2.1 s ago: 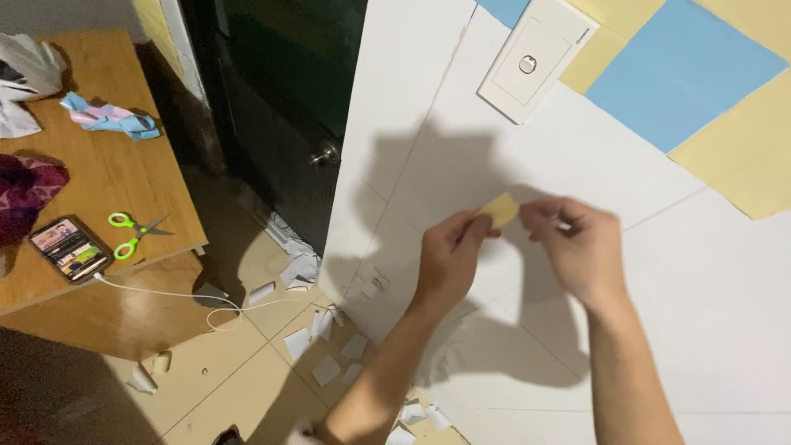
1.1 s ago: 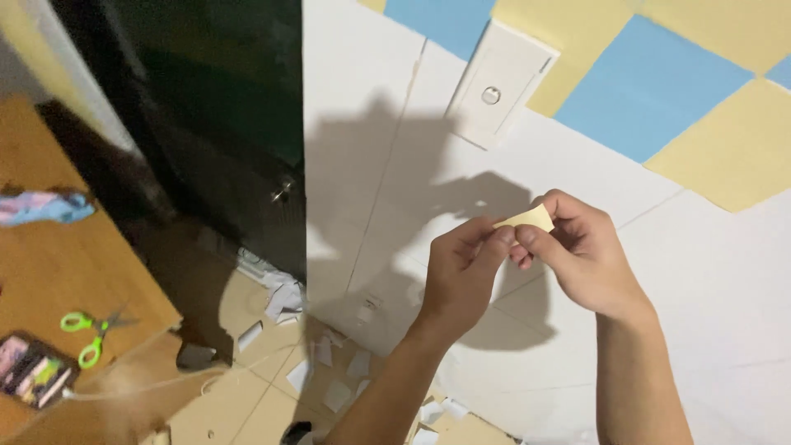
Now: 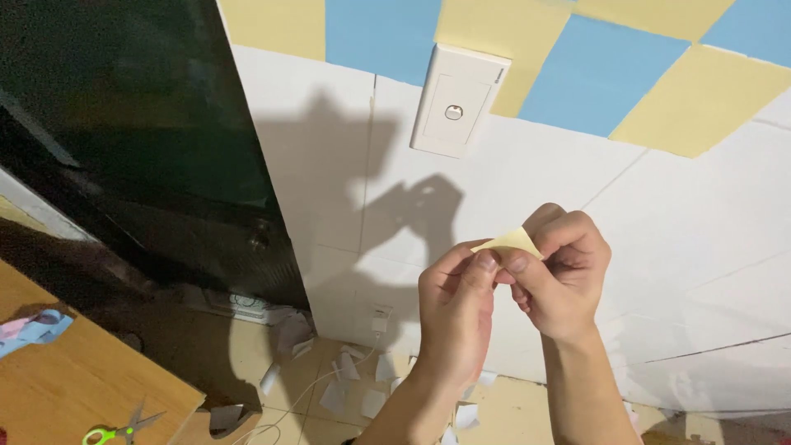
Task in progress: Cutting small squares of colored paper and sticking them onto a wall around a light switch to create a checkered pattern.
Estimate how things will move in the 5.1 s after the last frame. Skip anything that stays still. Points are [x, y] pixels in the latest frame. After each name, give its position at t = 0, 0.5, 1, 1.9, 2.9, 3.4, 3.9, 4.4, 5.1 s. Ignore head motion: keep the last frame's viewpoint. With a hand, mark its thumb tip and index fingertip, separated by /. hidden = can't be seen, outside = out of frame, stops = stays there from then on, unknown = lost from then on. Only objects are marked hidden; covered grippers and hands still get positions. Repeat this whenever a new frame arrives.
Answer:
small yellow paper square: [512, 242] [489, 210] [477, 187] [482, 145] [483, 132] [488, 124] [500, 135] [505, 141] [476, 177]
left hand: [491, 256]/[514, 251] [477, 231]/[489, 228] [468, 199]/[480, 200] [494, 157]/[498, 154] [490, 144]/[498, 150] [492, 137]/[499, 147] [494, 133]/[503, 143] [495, 134]/[508, 150] [469, 192]/[480, 203]
right hand: [515, 252]/[540, 259] [525, 191]/[525, 204] [498, 180]/[496, 189] [508, 133]/[518, 134] [504, 120]/[515, 126] [506, 119]/[518, 127] [521, 129]/[533, 138] [523, 129]/[533, 143] [487, 182]/[489, 188]

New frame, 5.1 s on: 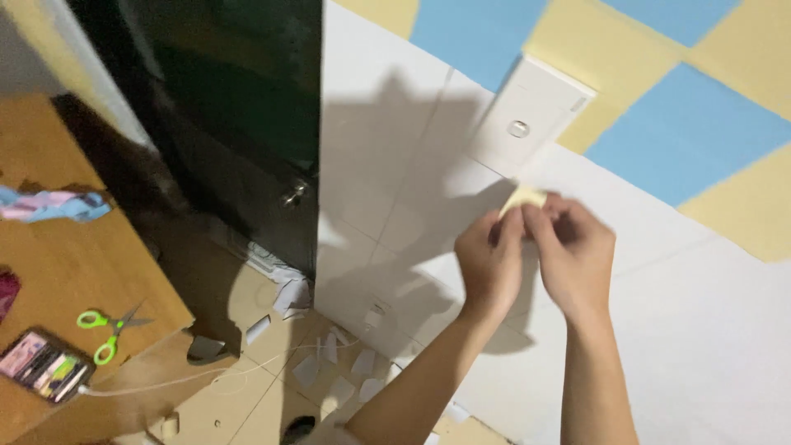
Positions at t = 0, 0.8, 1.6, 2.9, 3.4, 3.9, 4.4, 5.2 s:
small yellow paper square: [524, 199] outside outside outside stops
left hand: [511, 212]/[519, 227] outside outside outside outside outside outside outside
right hand: [534, 206]/[534, 213] outside outside outside outside outside outside outside

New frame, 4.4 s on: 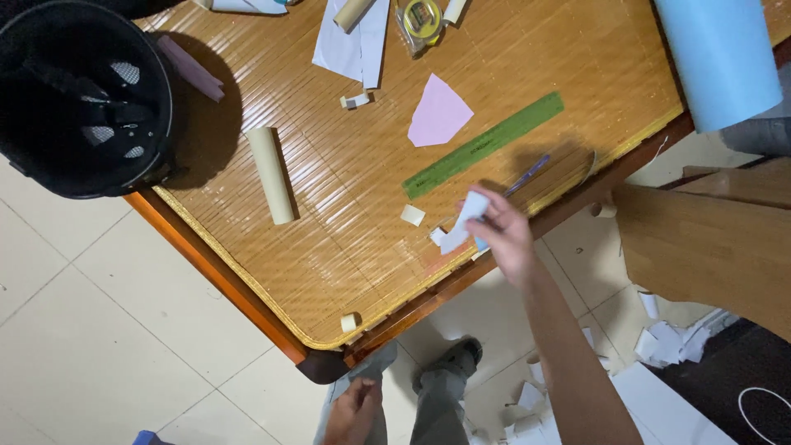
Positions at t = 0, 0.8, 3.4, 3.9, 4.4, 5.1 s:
blue paper scrap with white backing: [465, 222] [408, 231] hidden hidden hidden hidden
blue ballpoint pen: [528, 174] [528, 174] hidden outside hidden hidden
left hand: [373, 384]/[380, 392] [371, 290]/[367, 283] outside unknown
right hand: [468, 225]/[470, 190] [417, 253]/[436, 237] unknown

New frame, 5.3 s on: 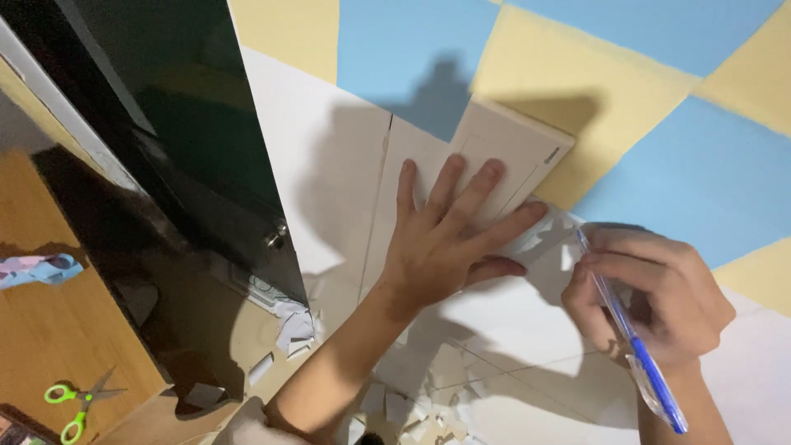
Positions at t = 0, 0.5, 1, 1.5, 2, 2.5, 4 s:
blue paper scrap with white backing: [546, 240] [542, 253] [543, 248] [537, 247] stops
blue ballpoint pen: [629, 329] [595, 315] [601, 312] [604, 314] [604, 313] [600, 311] [611, 309]
left hand: [532, 278]/[538, 207] [527, 251]/[544, 216] [528, 227]/[548, 205] [519, 228]/[547, 205] [529, 225]/[549, 205] [530, 224]/[549, 205] [526, 233]/[545, 207]
right hand: [587, 250]/[591, 262] [569, 236]/[570, 258] [582, 233]/[583, 252] [584, 236]/[585, 250] [570, 239]/[584, 252] [567, 245]/[588, 254] [580, 244]/[585, 257]

